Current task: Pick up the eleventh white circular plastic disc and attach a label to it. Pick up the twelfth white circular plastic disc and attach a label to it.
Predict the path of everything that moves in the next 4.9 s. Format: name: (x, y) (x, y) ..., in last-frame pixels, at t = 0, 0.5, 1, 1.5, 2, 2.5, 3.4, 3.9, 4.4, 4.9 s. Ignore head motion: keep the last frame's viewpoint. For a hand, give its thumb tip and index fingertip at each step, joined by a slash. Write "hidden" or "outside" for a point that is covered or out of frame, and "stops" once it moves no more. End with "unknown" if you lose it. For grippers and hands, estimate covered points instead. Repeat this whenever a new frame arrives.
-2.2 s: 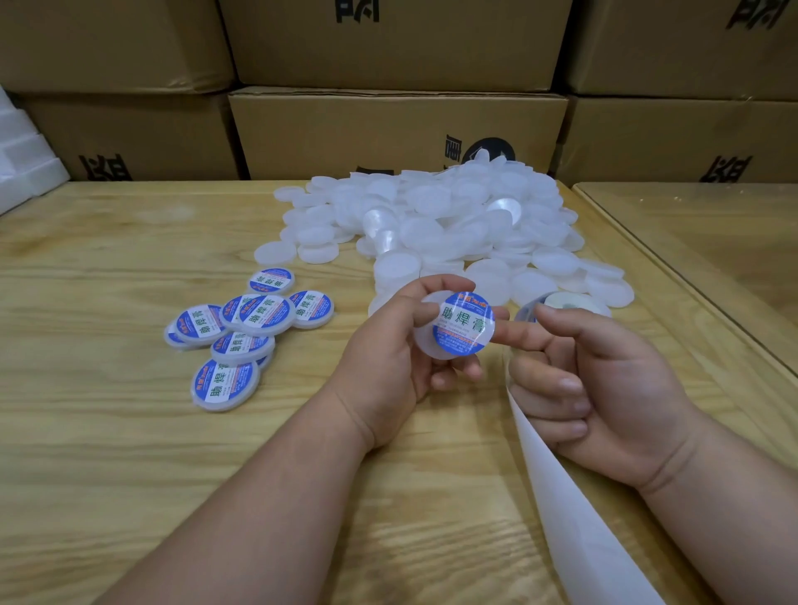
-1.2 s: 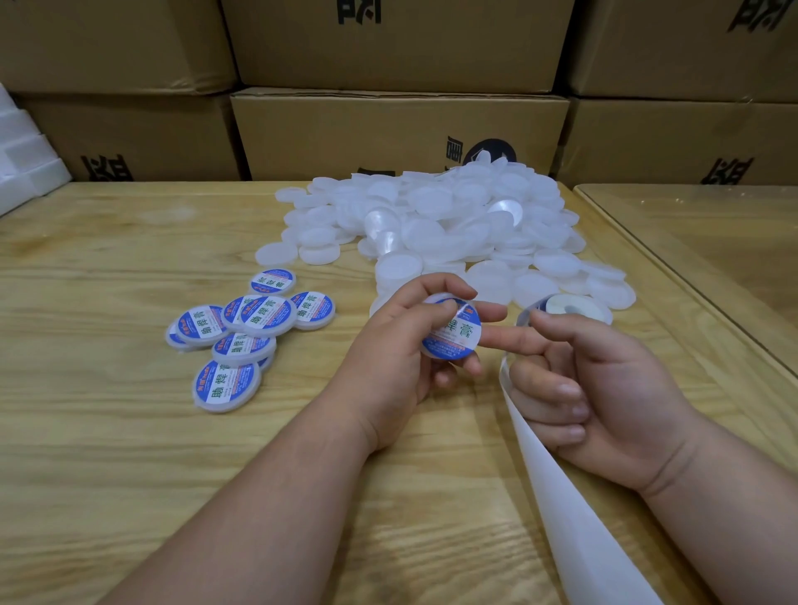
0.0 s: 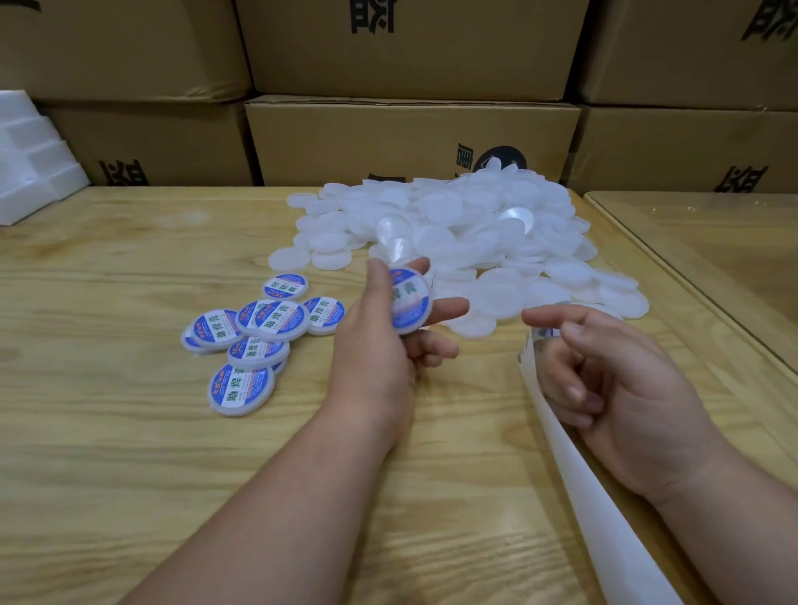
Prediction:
white plastic disc: (407, 299) (318, 293) (278, 306) (300, 331) stops
white plastic disc: hidden (408, 318) (408, 318) (409, 317) (418, 333) (447, 330) (467, 347) (463, 344) stops
label roll with trailing backing strip: (579, 322) (571, 321) (572, 319) (580, 320) (581, 321) (583, 321) (608, 301) (590, 307) stops
round blue and white label: (407, 299) (312, 293) (278, 305) (300, 330) stops
left hand: (380, 255)/(438, 265) (345, 266)/(365, 273) (335, 280)/(357, 265) (443, 341)/(424, 310) (438, 340)/(423, 302) (457, 334)/(474, 295) (505, 357)/(497, 350) (510, 350)/(507, 332) (503, 340)/(500, 317) (482, 344)/(499, 322)
right hand: (561, 336)/(523, 324) (532, 341)/(534, 364) (540, 332)/(535, 351) (533, 328)/(542, 368) (533, 328)/(539, 366) (550, 326)/(548, 383) (531, 367)/(534, 388) (495, 370)/(489, 356) (506, 383)/(487, 358) (497, 380)/(486, 350)

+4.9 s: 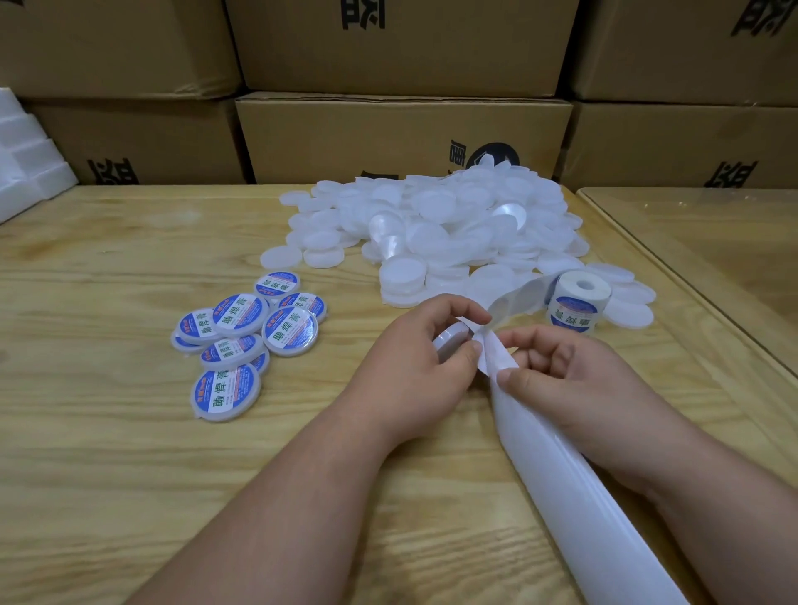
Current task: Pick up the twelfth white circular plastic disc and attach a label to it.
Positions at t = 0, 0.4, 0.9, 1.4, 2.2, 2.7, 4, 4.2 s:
white plastic disc: (451, 338) (412, 314) (397, 308) (407, 311) (422, 311) (438, 318) (397, 300) (392, 289)
round blue and white label: (475, 329) (462, 324) (450, 310) (459, 313) (459, 316) (443, 318) (397, 300) (392, 287)
left hand: (473, 340)/(490, 318) (431, 330)/(458, 301) (423, 314)/(450, 288) (435, 310)/(459, 298) (404, 283)/(437, 280) (431, 312)/(456, 287) (412, 265)/(413, 261) (353, 256)/(398, 284)
right hand: (488, 375)/(478, 346) (529, 365)/(517, 307) (491, 322)/(488, 304) (478, 322)/(482, 315) (539, 334)/(464, 332) (536, 338)/(455, 334) (548, 296)/(513, 275) (547, 298)/(531, 297)

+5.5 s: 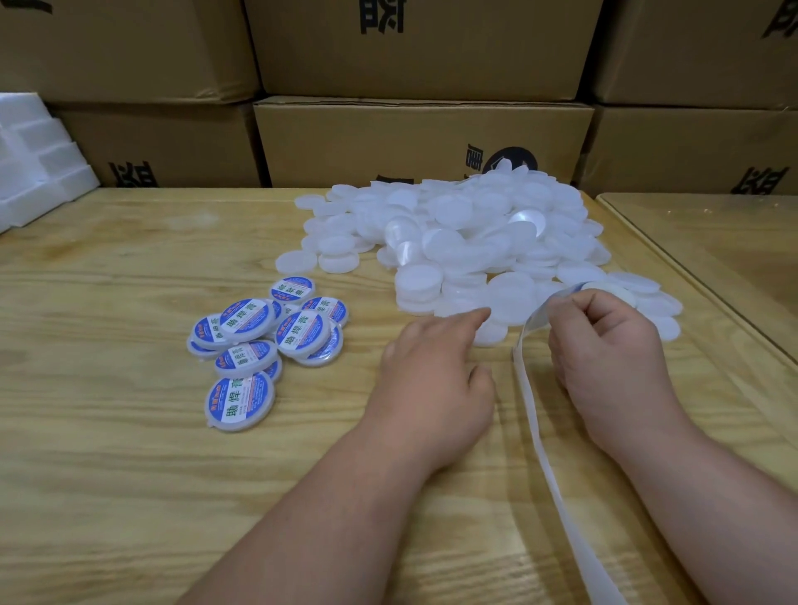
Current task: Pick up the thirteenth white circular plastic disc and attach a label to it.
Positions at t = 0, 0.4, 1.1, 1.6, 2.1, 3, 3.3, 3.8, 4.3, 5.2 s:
white plastic disc: hidden (462, 341) (451, 351) (461, 350) (460, 351) (462, 353) (464, 354) (461, 354) (459, 351) (438, 337)
left hand: (481, 362)/(487, 299) (482, 363)/(483, 343) (479, 331)/(467, 342) (497, 343)/(501, 309) (511, 340)/(507, 314) (497, 347)/(509, 325) (501, 349)/(511, 323) (490, 349)/(504, 324) (501, 340)/(504, 321) (461, 334)/(481, 319)
right hand: (553, 299)/(554, 328) (529, 305)/(546, 322) (520, 325)/(523, 350) (500, 352)/(510, 366) (497, 360)/(491, 363) (499, 358)/(495, 355) (504, 356)/(510, 340) (490, 365)/(500, 373) (498, 344)/(502, 355) (538, 347)/(534, 335)

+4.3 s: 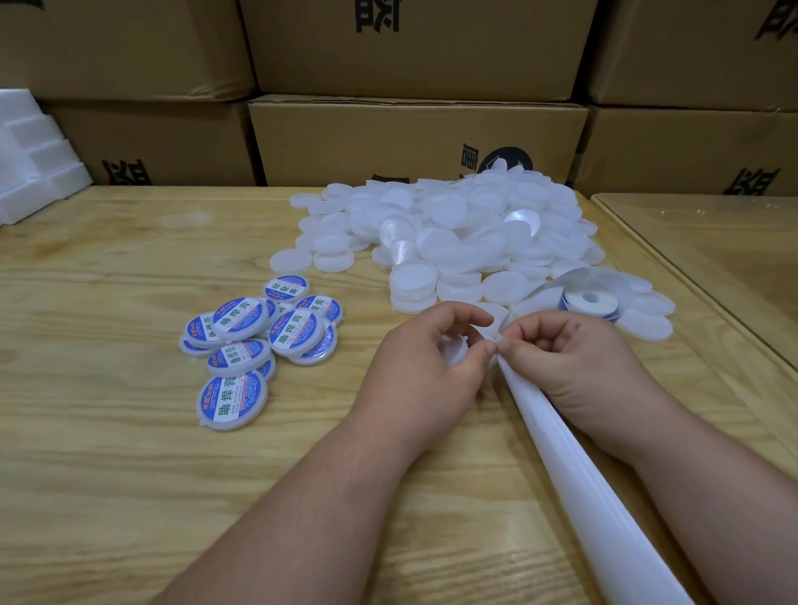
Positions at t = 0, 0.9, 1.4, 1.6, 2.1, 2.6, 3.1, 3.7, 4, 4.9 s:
white plastic disc: (453, 349) (432, 335) (425, 328) (426, 328) (426, 328) (432, 333) (417, 337) (441, 331) (446, 332) (451, 335)
round blue and white label: hidden (470, 335) (480, 324) (481, 324) (483, 318) (512, 293) (497, 307) (456, 338) stops
left hand: (494, 339)/(497, 320) (455, 332)/(475, 318) (447, 326)/(474, 301) (448, 325)/(477, 307) (449, 323)/(475, 308) (433, 332)/(447, 277) (406, 315)/(414, 299) (427, 318)/(464, 296) (436, 326)/(467, 301) (452, 302)/(472, 300)
right hand: (491, 343)/(496, 353) (531, 346)/(527, 333) (530, 319)/(533, 308) (514, 323)/(518, 309) (508, 330)/(511, 322) (513, 311)/(537, 302) (521, 310)/(540, 288) (485, 340)/(511, 315) (480, 341)/(506, 318) (480, 341)/(503, 325)

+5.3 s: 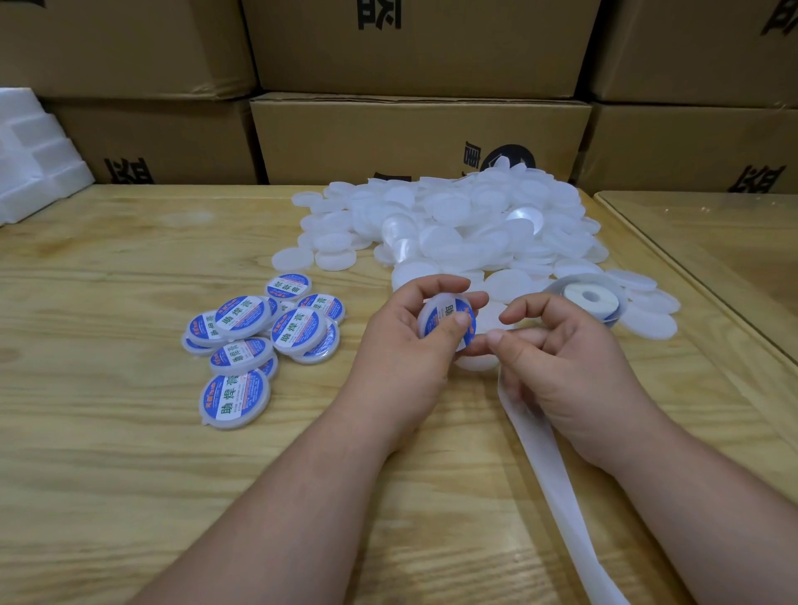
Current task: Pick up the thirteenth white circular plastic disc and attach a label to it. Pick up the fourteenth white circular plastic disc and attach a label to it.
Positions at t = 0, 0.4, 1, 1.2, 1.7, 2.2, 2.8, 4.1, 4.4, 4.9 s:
white plastic disc: (446, 322) (415, 309) (361, 284) (336, 290) (287, 325) stops
white plastic disc: (476, 354) (476, 354) (476, 354) (476, 354) (476, 354) (477, 354) (458, 349) (452, 334) (448, 332) (438, 326)
round blue and white label: (449, 322) (417, 309) (359, 283) (336, 289) (287, 324) stops
left hand: (463, 316)/(469, 286) (419, 267)/(436, 261) (400, 268)/(396, 266) (323, 276)/(377, 268) (438, 293)/(442, 282) (496, 355)/(485, 348) (458, 355)/(479, 303) (494, 327)/(490, 307) (477, 322)/(488, 318) (453, 324)/(478, 314)
right hand: (485, 331)/(506, 323) (531, 310)/(535, 314) (535, 316)/(537, 316) (536, 313)/(535, 317) (499, 314)/(494, 334) (505, 321)/(481, 321) (506, 333)/(523, 335) (487, 352)/(479, 345) (499, 361)/(478, 347) (523, 362)/(487, 323)

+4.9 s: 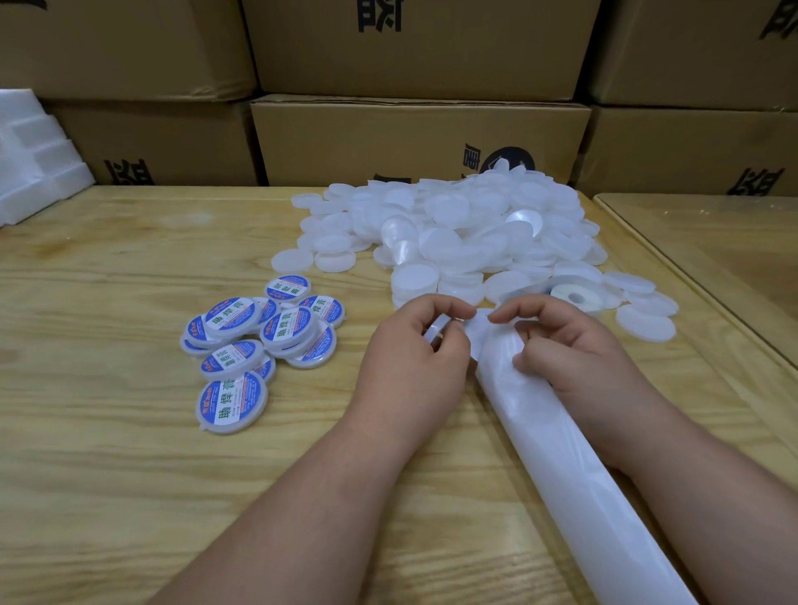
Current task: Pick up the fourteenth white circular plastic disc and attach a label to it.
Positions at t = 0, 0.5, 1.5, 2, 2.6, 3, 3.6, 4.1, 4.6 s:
white plastic disc: (436, 328) (414, 318) (423, 324) (421, 322) (434, 319) (448, 333) (460, 341) (457, 335) (403, 309)
round blue and white label: (475, 329) (469, 312) (484, 315) (481, 326) (494, 324) (474, 349) (468, 344) (461, 336) (405, 309)
left hand: (452, 326)/(476, 317) (430, 320)/(457, 300) (448, 319)/(472, 305) (449, 317)/(472, 304) (423, 285)/(449, 284) (434, 288)/(482, 300) (471, 312)/(496, 315) (474, 312)/(487, 306) (413, 267)/(431, 276)
right hand: (522, 364)/(485, 325) (521, 333)/(519, 323) (502, 341)/(508, 297) (506, 340)/(508, 309) (502, 330)/(520, 294) (503, 346)/(505, 304) (488, 334)/(499, 312) (489, 332)/(501, 312) (529, 324)/(530, 314)

